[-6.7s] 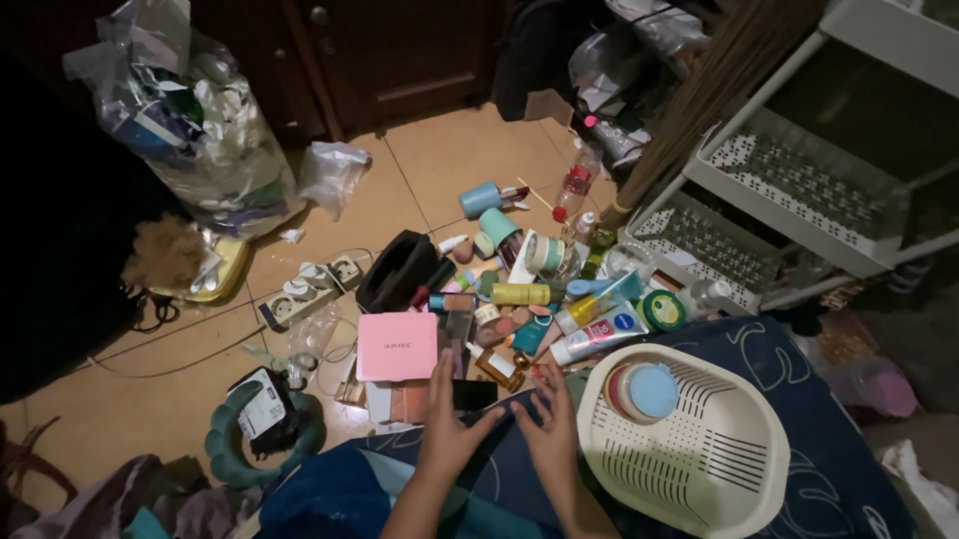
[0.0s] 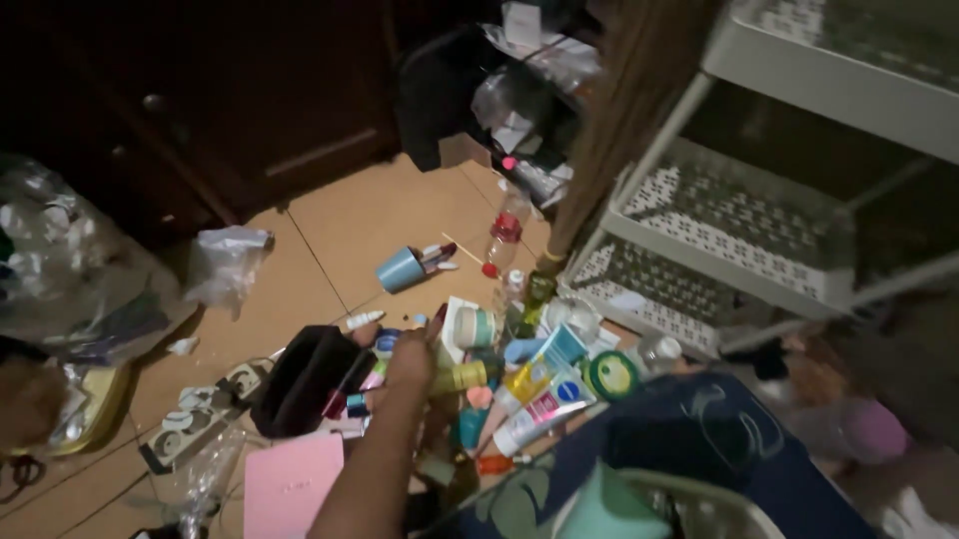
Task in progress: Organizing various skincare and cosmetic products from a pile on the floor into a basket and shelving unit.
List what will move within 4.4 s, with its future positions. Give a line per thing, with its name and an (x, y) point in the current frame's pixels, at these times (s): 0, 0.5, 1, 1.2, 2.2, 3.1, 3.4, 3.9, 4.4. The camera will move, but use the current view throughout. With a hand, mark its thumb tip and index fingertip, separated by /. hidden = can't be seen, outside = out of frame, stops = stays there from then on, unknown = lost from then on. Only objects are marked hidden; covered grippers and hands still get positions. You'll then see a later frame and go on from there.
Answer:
left hand: (431, 340)/(429, 332) (421, 331)/(420, 329) outside outside outside outside outside outside outside

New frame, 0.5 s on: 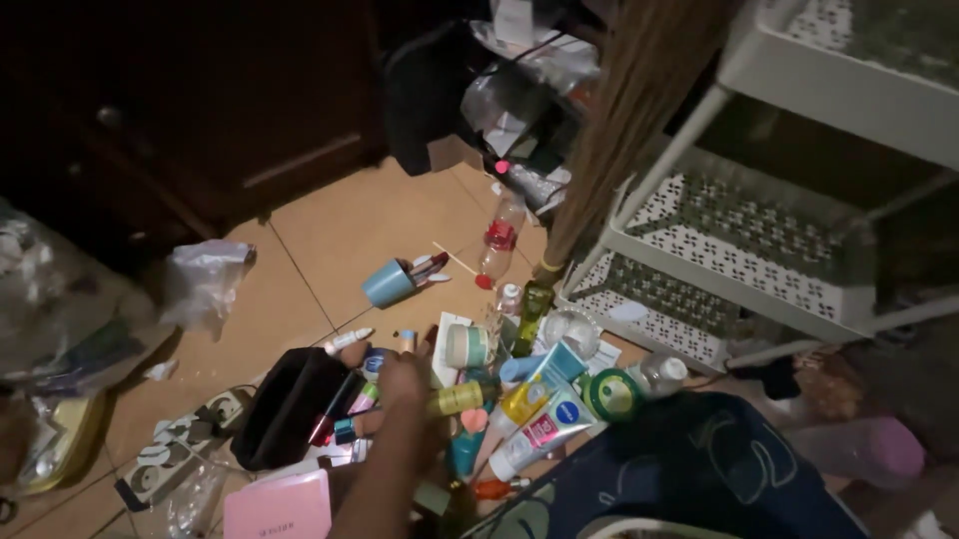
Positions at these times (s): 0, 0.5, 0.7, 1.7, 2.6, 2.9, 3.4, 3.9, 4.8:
left hand: (413, 358)/(412, 356) outside outside outside outside outside outside outside outside

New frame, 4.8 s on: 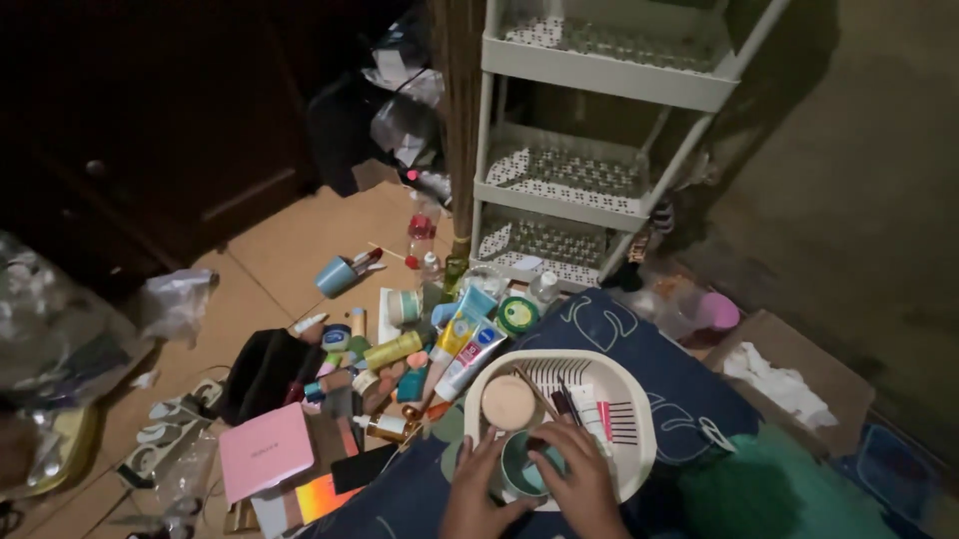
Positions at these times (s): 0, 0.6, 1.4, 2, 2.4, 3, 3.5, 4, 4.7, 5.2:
lip gloss with dark red cap: (536, 454) (509, 436) stops
lip gloss with dark red cap: (565, 410) (565, 410) (599, 417) (545, 443) (518, 430) stops
clear pinkish lip gloss tube: hidden hidden hidden hidden (565, 433) (593, 414) (546, 441) (527, 433) stops
thin brown makeup brush: (536, 392) (536, 392) (536, 392) (536, 392) (536, 392) (536, 392) (536, 392) (536, 392) (589, 387) (544, 425)
left hand: (534, 506)/(509, 437) (513, 502)/(486, 434) (525, 503)/(489, 438) (536, 506)/(508, 440) (527, 497)/(491, 437) (528, 493)/(491, 432) (536, 495)/(499, 431) (526, 491)/(487, 432) stops
right hand: (535, 457)/(540, 432) (594, 445)/(598, 419) (583, 431)/(599, 401) (541, 453)/(538, 418) (570, 438)/(563, 422) (600, 418)/(614, 391) (543, 444)/(551, 419) (610, 397)/(610, 383) (598, 390)/(597, 378) (544, 431)/(550, 384)

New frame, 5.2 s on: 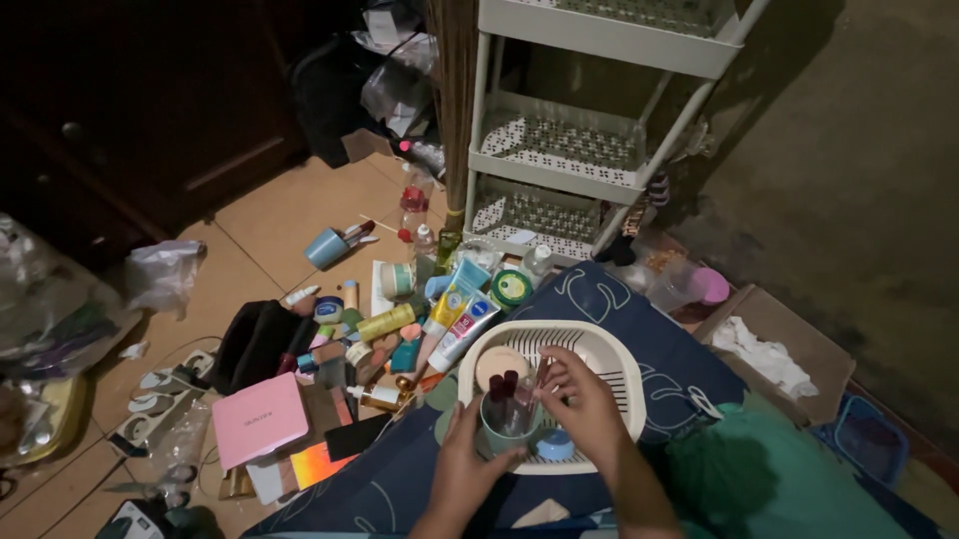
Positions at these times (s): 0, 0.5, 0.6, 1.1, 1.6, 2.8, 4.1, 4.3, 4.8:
black makeup pencil: (573, 372) (573, 372) (573, 372) (563, 386) (547, 377) (539, 403) stops
small white tube: (591, 370) (591, 370) (591, 370) (591, 370) hidden (574, 379) (495, 400) stops
hot pink lip balm: (592, 386) (592, 386) (592, 386) (592, 386) (592, 386) (592, 386) (592, 386) (587, 392) (598, 354)
right hand: (537, 394)/(543, 349) (600, 362)/(599, 339) (586, 372)/(583, 356) (562, 382)/(566, 365) (546, 385)/(566, 338) (565, 397)/(590, 362) (610, 351)/(611, 329) (590, 381)/(595, 361) (597, 371)/(611, 344)

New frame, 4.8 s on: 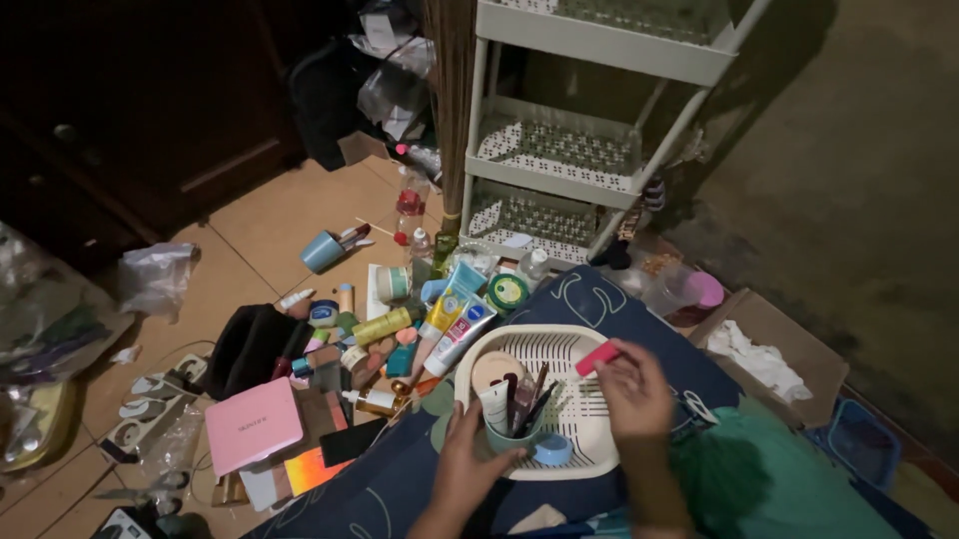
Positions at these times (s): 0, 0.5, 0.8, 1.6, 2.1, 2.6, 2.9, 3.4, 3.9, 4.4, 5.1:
mint green cup: (511, 430) (505, 430) (508, 427) (575, 371) (581, 368) (580, 370) (582, 367) (585, 370) stops
hot pink lip balm: (596, 358) (515, 411) (515, 411) (581, 375) (578, 372) (579, 375) (581, 375) (580, 378) (585, 385) stops
left hand: (521, 454)/(479, 400) (519, 454)/(485, 399) (517, 444)/(476, 392) (568, 444)/(528, 368) (522, 478)/(531, 461) (524, 479)/(529, 465) (524, 481)/(530, 465) (521, 471)/(508, 438) (400, 439)/(338, 405) (353, 385)/(309, 367) (331, 356)/(329, 357)
right hand: (595, 375)/(610, 348) (520, 413)/(518, 399) (550, 431)/(541, 391) (562, 395)/(585, 355) (559, 388)/(603, 356) (561, 390)/(617, 359) (568, 396)/(623, 365) (563, 396)/(633, 363) (415, 426)/(441, 368) (386, 381)/(406, 348) (382, 382)/(404, 354)

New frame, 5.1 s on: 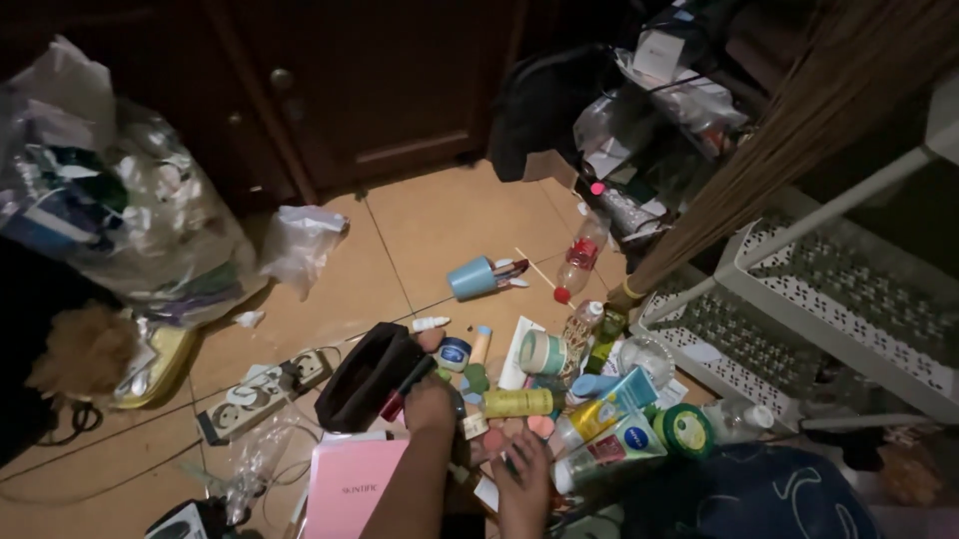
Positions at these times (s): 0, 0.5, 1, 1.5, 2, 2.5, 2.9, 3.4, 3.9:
pink tube with green cap: (441, 376) (433, 382) (439, 388) (461, 382) (501, 527) outside outside outside outside
peach tube with blue cap: (481, 344) (481, 344) (481, 344) (489, 353) (539, 532) outside outside outside outside
pink makeup palette case: (357, 487) (364, 477) (389, 467) (382, 476) (408, 474) stops
left hand: (440, 390)/(436, 388) (453, 367)/(441, 349) (475, 358)/(468, 349) (483, 376)/(472, 361) outside/(530, 511) outside outside outside outside
right hand: (494, 459)/(525, 433) (498, 455)/(526, 431) (510, 475)/(512, 457) (507, 470)/(528, 445) outside/(549, 504) outside outside outside outside

